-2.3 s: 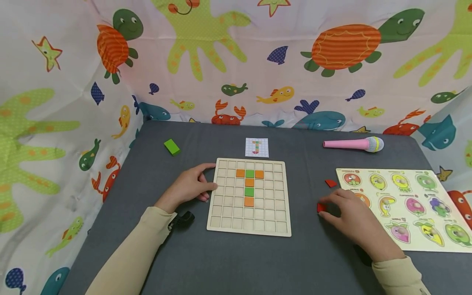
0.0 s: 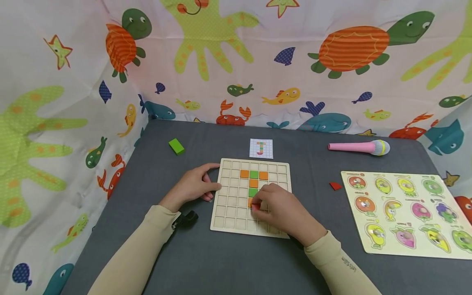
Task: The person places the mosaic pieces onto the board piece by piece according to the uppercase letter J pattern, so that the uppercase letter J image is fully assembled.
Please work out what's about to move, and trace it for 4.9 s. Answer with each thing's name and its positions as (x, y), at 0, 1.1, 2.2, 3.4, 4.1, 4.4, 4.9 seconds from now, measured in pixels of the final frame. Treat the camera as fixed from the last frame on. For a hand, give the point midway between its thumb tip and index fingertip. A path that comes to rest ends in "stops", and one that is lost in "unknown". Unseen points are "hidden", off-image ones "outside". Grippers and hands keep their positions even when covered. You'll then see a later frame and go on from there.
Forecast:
red quarter-circle mosaic piece: (335, 186) (335, 186) (335, 186) (323, 182) (313, 185) (282, 187) (246, 202)
right hand: (257, 208) (253, 213) (299, 200) (323, 185) (314, 187) (285, 189) (249, 205)

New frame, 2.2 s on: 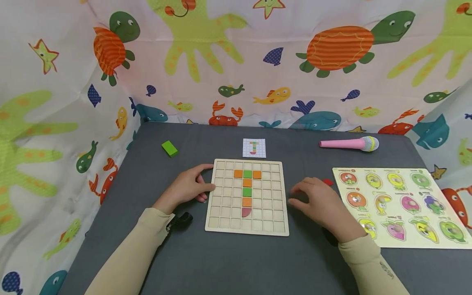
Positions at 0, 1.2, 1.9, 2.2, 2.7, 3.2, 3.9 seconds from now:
red quarter-circle mosaic piece: (328, 182) (315, 180) (305, 183) (275, 185) (239, 202) (234, 211) hidden
right hand: (292, 198) (316, 182) (307, 184) (278, 187) (243, 205) (237, 211) unknown

